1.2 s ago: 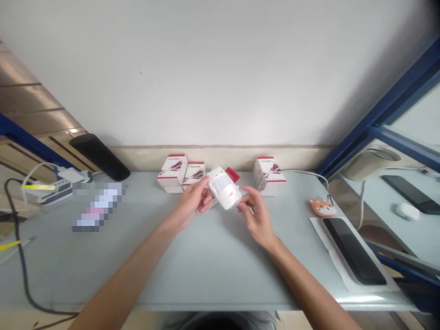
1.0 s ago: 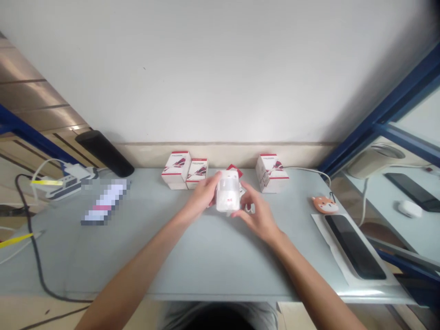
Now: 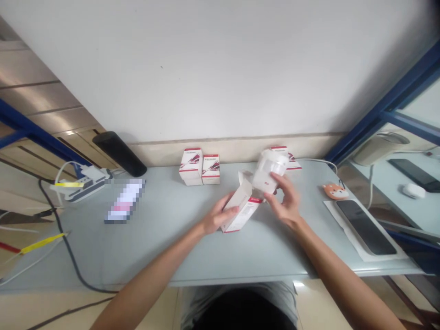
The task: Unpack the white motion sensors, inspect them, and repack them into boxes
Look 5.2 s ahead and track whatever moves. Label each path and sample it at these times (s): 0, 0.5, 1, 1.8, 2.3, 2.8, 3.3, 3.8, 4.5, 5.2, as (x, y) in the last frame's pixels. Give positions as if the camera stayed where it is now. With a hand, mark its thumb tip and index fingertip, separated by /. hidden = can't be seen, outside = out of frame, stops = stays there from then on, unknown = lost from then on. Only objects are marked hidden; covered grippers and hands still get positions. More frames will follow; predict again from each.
white motion sensor in clear bag: (269, 171) (251, 180) (247, 189) (238, 199) (237, 198) hidden hidden hidden hidden hidden
red and white cardboard box: (241, 207) (238, 209) (244, 208) (238, 197) (237, 196) (238, 198) (233, 200) (232, 198) (235, 197) (231, 198)
white mounting bracket: hidden hidden hidden hidden (266, 176) (234, 204) (234, 201) (231, 194) (235, 199) (231, 199)
small white mounting joint: (267, 198) (267, 198) (267, 198) (267, 198) (267, 198) (267, 198) (266, 198) (266, 198) (246, 209) hidden
left hand: (241, 208)/(246, 193) (235, 208)/(245, 196) (238, 213)/(245, 199) (235, 215)/(227, 200) (232, 211)/(228, 200) (232, 216)/(235, 208) (230, 212)/(228, 198) (229, 207)/(225, 190) (230, 212)/(232, 199) (229, 208)/(226, 191)
right hand: (266, 193)/(270, 174) (262, 201)/(252, 185) (262, 206)/(261, 186) (258, 195)/(253, 183) (270, 182)/(270, 181) (245, 205)/(242, 208) (251, 207)/(242, 194) (267, 203)/(265, 196) (251, 216)/(245, 208) (240, 212)/(240, 191)

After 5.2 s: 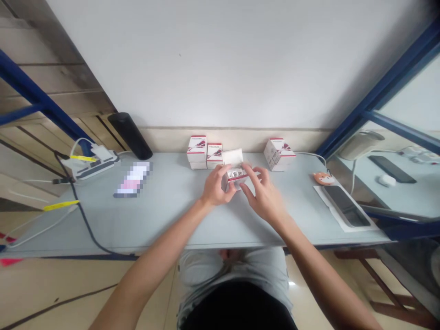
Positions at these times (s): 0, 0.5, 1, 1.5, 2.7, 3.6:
red and white cardboard box: (234, 174) (232, 176) (238, 173) (233, 172) (215, 150) (215, 148)
left hand: (233, 182)/(231, 165) (229, 178)/(234, 167) (231, 179)/(229, 165) (231, 177)/(235, 164) (198, 165)/(189, 150) (201, 171)/(189, 149)
right hand: (243, 185)/(243, 167) (242, 170)/(240, 168) (248, 172)/(245, 168) (243, 176)/(238, 168) (217, 164)/(209, 156) (276, 152)/(284, 146)

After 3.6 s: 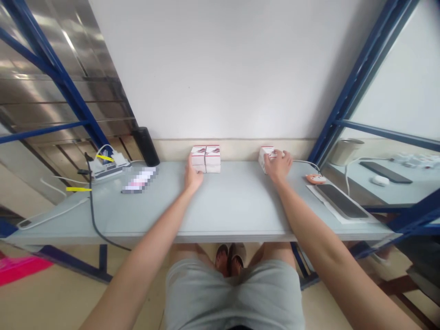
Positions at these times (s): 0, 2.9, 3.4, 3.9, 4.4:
red and white cardboard box: (268, 156) (269, 153) (268, 154) (260, 146) (236, 161)
left hand: (200, 173)/(191, 153) (221, 237)/(225, 245) (213, 158)/(219, 162) (221, 167)/(227, 166) (230, 167)/(226, 154)
right hand: (267, 156)/(275, 151) (266, 159)/(273, 153) (265, 160)/(271, 153) (260, 156)/(268, 147) (241, 170)/(244, 162)

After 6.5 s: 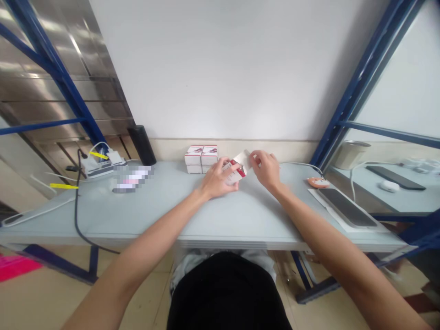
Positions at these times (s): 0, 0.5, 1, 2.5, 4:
red and white cardboard box: (234, 171) (231, 169) (232, 170) (228, 165) (230, 167)
left hand: (235, 181)/(239, 167) (233, 178)/(234, 158) stops
right hand: (253, 157)/(250, 158) (245, 168)/(236, 161) (251, 167)/(246, 170) (242, 176)/(244, 176) (243, 166)/(237, 168)

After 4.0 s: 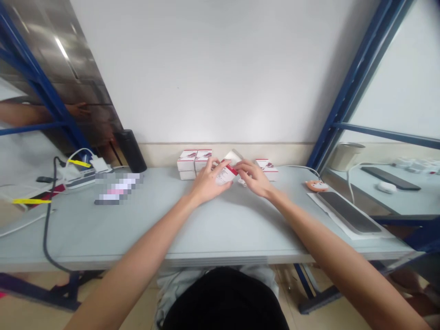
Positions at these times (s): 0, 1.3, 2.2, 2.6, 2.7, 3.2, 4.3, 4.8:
left hand: (230, 182)/(230, 163) (228, 183)/(231, 164) (227, 184)/(234, 167) (228, 184)/(233, 167) (228, 184)/(232, 167) (227, 182)/(230, 164) (226, 186)/(233, 171) (226, 189)/(236, 176)
right hand: (240, 172)/(233, 175) (238, 178)/(235, 175) (233, 177)/(231, 175) (234, 175)/(236, 175) (236, 171)/(237, 173) (248, 180)/(247, 184) (238, 178)/(234, 178) (239, 181)/(237, 183)

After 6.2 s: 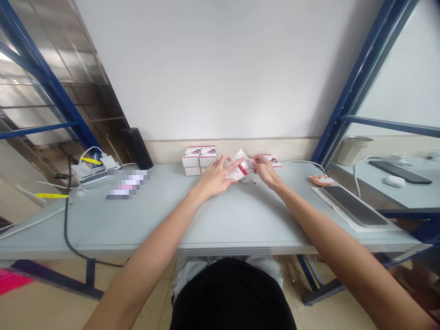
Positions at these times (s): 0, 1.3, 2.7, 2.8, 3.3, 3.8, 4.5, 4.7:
red and white cardboard box: (237, 170) (221, 171) (210, 174) stops
white motion sensor: hidden (253, 153) (236, 167) (232, 167) (232, 173) (236, 177) stops
clear plastic bag: hidden (255, 153) (278, 145) (268, 148) hidden hidden hidden hidden
left hand: (234, 180)/(244, 160) (218, 176)/(227, 162) (238, 168)/(236, 167) (235, 166)/(234, 165) (226, 165)/(239, 168) (232, 171)/(245, 173) (235, 172)/(245, 180) (234, 171)/(242, 183)

